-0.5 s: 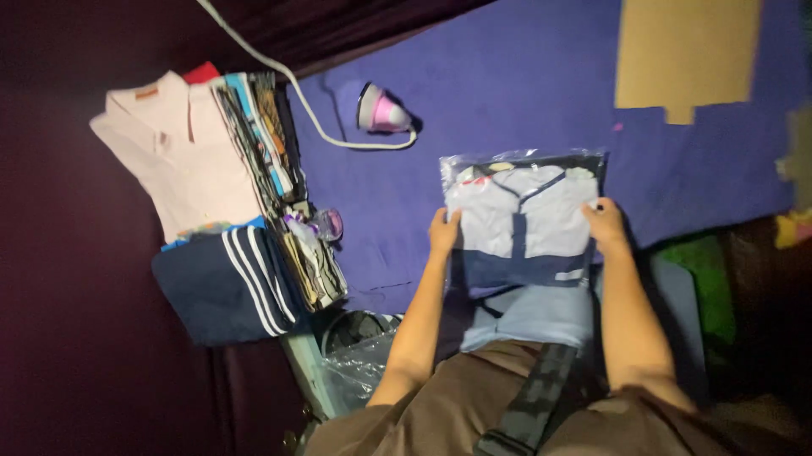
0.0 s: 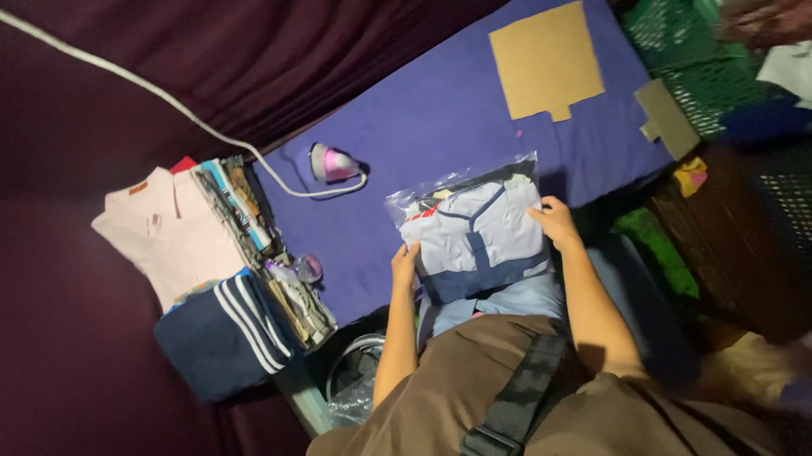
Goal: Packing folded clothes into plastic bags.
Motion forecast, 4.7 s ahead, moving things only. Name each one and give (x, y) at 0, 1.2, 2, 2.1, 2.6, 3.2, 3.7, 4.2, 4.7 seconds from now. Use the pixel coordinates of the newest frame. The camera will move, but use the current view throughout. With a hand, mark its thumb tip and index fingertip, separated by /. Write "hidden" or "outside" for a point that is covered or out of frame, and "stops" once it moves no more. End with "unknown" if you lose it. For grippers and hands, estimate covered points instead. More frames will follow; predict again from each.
plastic bag of folded white and navy clothes: (476, 236) (545, 181) (577, 137) (607, 112) (611, 49) (667, 20) outside outside outside
left hand: (417, 240)/(413, 238) (506, 178)/(501, 178) (520, 132)/(509, 151) (548, 105)/(534, 126) (587, 18)/(561, 43) outside/(599, 23) outside outside outside
right hand: (527, 208)/(534, 202) (600, 167)/(600, 168) (652, 94)/(657, 97) (687, 61)/(689, 66) outside outside (682, 72)/(672, 66) (698, 34)/(700, 37) (693, 37)/(682, 34)

